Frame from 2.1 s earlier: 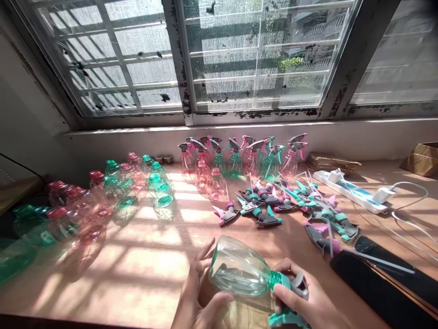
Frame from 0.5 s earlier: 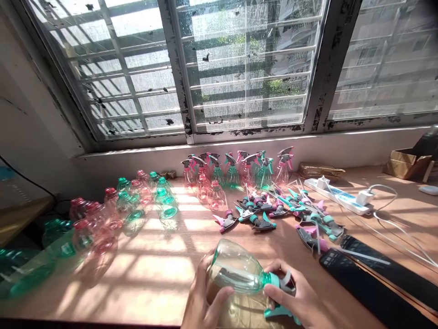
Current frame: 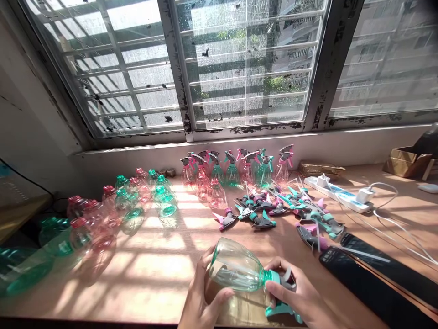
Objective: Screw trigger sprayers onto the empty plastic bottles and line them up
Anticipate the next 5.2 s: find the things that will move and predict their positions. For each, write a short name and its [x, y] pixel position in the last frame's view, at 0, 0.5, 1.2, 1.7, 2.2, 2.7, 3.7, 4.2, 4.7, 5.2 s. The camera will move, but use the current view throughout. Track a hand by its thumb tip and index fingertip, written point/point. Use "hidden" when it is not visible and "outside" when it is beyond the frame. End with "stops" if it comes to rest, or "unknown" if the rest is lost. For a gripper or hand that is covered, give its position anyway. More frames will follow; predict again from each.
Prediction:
left hand: [228, 286]/[218, 251] [230, 283]/[219, 249] [227, 289]/[216, 254] [225, 285]/[218, 251] [222, 280]/[218, 248] [219, 278]/[219, 249] [221, 277]/[217, 250] [224, 281]/[218, 250] [226, 282]/[218, 250] [227, 284]/[215, 248]

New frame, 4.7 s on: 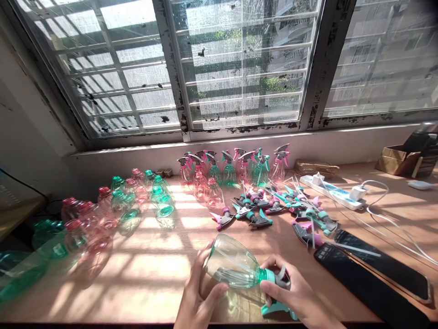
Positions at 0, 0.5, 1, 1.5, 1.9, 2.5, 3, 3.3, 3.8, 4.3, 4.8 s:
left hand: [222, 281]/[215, 249] [224, 282]/[213, 247] [219, 279]/[213, 249] [214, 277]/[213, 253] [221, 285]/[212, 255] [219, 282]/[214, 252] [219, 276]/[217, 255] [225, 286]/[219, 253] [221, 283]/[216, 256] [223, 282]/[217, 253] [224, 282]/[217, 249]
right hand: [261, 282]/[263, 273] [262, 282]/[263, 274] [263, 286]/[264, 275] [265, 278]/[265, 272] [265, 281]/[265, 273] [264, 279]/[264, 272] [264, 276]/[264, 272] [265, 276]/[265, 270] [266, 273]/[266, 268] [266, 270]/[266, 266] [265, 273]/[266, 268]

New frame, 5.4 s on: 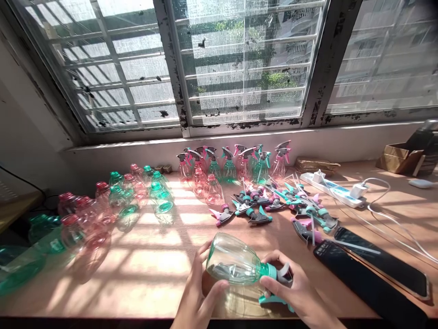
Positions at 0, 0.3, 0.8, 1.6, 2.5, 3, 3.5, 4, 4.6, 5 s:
left hand: [224, 277]/[217, 244] [221, 275]/[217, 246] [221, 273]/[217, 247] [222, 280]/[216, 251] [215, 272]/[217, 248] [217, 274]/[215, 249] [221, 276]/[216, 252] [221, 276]/[212, 245] [212, 264]/[215, 258] [220, 278]/[216, 249]

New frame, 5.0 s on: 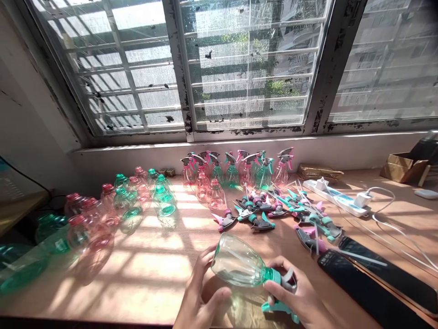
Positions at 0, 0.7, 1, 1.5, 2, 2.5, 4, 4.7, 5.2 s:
left hand: [223, 284]/[219, 254] [225, 281]/[221, 250] [226, 285]/[219, 249] [225, 282]/[221, 254] [220, 283]/[218, 261] [223, 288]/[218, 259] [216, 275]/[215, 252] [217, 285]/[214, 262] [224, 291]/[215, 254]

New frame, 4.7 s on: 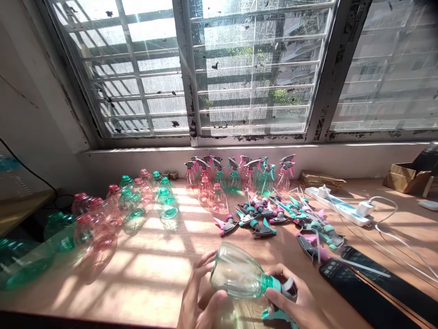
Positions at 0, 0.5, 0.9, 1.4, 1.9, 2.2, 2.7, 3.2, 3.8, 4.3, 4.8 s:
clear green plastic bottle: [237, 272] [238, 272] [239, 272] [237, 275] [238, 272] [239, 280] [237, 283] [238, 284] [240, 279] [239, 282] [238, 282]
left hand: [219, 288]/[216, 265] [226, 294]/[218, 256] [228, 296]/[218, 259] [225, 294]/[220, 261] [222, 291]/[217, 268] [226, 308]/[206, 254] [229, 318]/[212, 252] [227, 295]/[214, 250] [230, 300]/[218, 250] [231, 313]/[218, 253] [230, 310]/[217, 253]

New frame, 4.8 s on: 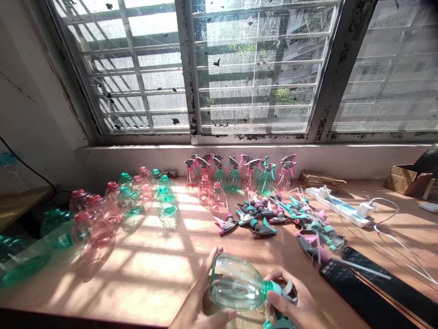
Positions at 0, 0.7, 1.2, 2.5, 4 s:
left hand: [229, 310]/[217, 252] [228, 310]/[214, 251] [225, 307]/[213, 251] [227, 328]/[213, 250] [228, 322]/[215, 248]
right hand: [268, 291]/[267, 285] [269, 290]/[268, 284] [269, 294]/[267, 286] [268, 301]/[266, 288] [269, 299]/[267, 286]

